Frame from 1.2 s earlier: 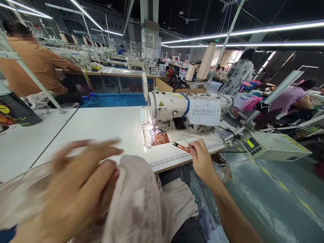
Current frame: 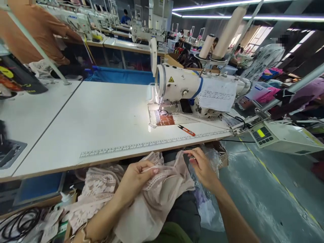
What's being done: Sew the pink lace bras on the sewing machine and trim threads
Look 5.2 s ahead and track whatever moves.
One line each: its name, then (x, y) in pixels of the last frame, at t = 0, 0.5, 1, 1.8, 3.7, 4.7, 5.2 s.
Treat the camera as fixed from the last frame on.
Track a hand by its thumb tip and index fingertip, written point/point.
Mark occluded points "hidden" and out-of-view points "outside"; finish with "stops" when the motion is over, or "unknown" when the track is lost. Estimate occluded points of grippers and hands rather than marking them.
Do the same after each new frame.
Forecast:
pale pink lace bra: (157, 196) (148, 206) (148, 205) (153, 204) (150, 199) (152, 204) (154, 200)
small brown-handled thread pick: (192, 158) (174, 176) (174, 175) hidden hidden (180, 170) hidden
left hand: (160, 168)/(156, 176) (160, 175)/(163, 177) (160, 174)/(163, 175) (167, 177)/(162, 190) (167, 181)/(166, 189) (154, 171)/(161, 160) (166, 168)/(170, 170)
right hand: (189, 157)/(183, 156) (172, 174)/(156, 166) (172, 174)/(156, 166) (176, 161)/(182, 177) (170, 173)/(170, 176) (171, 166)/(175, 176) (178, 170)/(166, 161)

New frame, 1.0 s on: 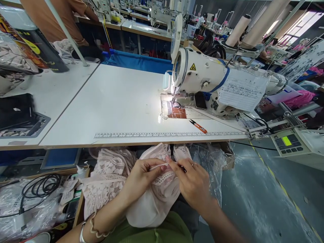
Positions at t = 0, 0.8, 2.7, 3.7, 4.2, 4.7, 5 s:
pale pink lace bra: (155, 192) (159, 192) (156, 186) (158, 192) (161, 188) (160, 187) (163, 189)
small brown-handled thread pick: (183, 169) hidden hidden (189, 164) hidden hidden hidden
left hand: (169, 165)/(172, 166) (176, 169)/(169, 181) (174, 173)/(172, 180) (163, 161)/(170, 152) (175, 160)/(178, 162) (176, 160)/(179, 161) (182, 166)/(180, 174)
right hand: (181, 167)/(165, 156) (189, 155)/(192, 172) (179, 165)/(177, 168) (181, 159)/(183, 169) (187, 164)/(175, 153) (187, 163)/(175, 153) (177, 162)/(171, 159)

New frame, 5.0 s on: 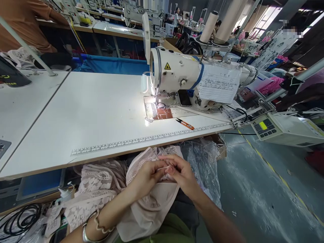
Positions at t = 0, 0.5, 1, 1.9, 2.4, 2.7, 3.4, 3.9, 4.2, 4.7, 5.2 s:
left hand: (170, 168)/(171, 176) (164, 164)/(162, 175) (164, 166)/(167, 172) (160, 163)/(158, 175) (174, 167)/(170, 172) (172, 165)/(172, 168) (172, 163)/(173, 169) (173, 167)/(168, 176) (170, 165)/(168, 173) (170, 166)/(170, 176) (165, 165)/(165, 177)
right hand: (164, 166)/(159, 163) (161, 172)/(166, 167) (170, 160)/(169, 169) (171, 161)/(173, 169) (173, 161)/(176, 171) (180, 162)/(171, 151) (175, 164)/(165, 153) (191, 146)/(197, 161) (170, 167)/(173, 162) (174, 158)/(177, 170) (178, 163)/(179, 169)

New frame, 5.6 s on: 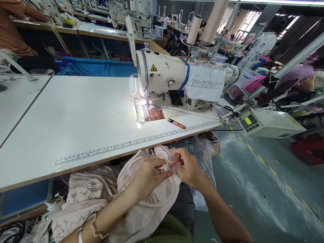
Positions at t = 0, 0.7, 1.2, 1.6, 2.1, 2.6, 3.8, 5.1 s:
pale pink lace bra: (151, 197) (150, 196) (149, 196) (148, 196) (148, 196) (147, 195) (145, 193) (147, 192)
small brown-handled thread pick: (181, 161) (186, 158) (180, 158) hidden hidden hidden (172, 168) (176, 162)
right hand: (174, 159)/(170, 159) (176, 157)/(177, 159) (182, 167)/(172, 164) (173, 162)/(162, 158) (171, 162)/(163, 156) (170, 163)/(162, 156) (163, 162)/(163, 167) (171, 161)/(158, 153)

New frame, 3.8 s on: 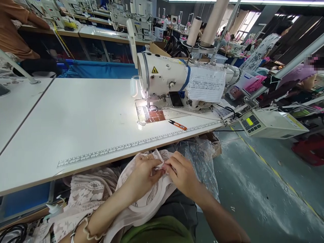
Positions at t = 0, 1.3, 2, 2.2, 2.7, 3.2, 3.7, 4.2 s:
small brown-handled thread pick: (173, 169) (177, 164) (176, 169) (195, 162) hidden hidden hidden hidden
left hand: (163, 168)/(160, 174) (164, 164)/(169, 163) (165, 167)/(168, 174) (160, 166)/(162, 174) (163, 166)/(166, 170) unknown
right hand: (164, 164)/(165, 169) (172, 162)/(159, 155) (169, 163)/(161, 160) (202, 145)/(196, 157) (168, 159)/(170, 165) (186, 147)/(183, 146) (174, 161)/(161, 154) (171, 161)/(158, 153)

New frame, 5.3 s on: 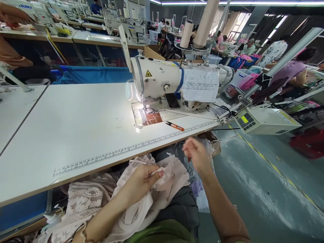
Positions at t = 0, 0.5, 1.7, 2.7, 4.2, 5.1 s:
left hand: (165, 171)/(152, 183) (167, 172)/(168, 181) (166, 163)/(166, 171) (167, 164)/(170, 169) (166, 168)/(163, 178) (164, 166)/(162, 179)
right hand: (188, 140)/(187, 149) (172, 163)/(174, 177) (172, 161)/(159, 154) (172, 163)/(160, 154) (175, 159)/(173, 161) (177, 162)/(175, 164)

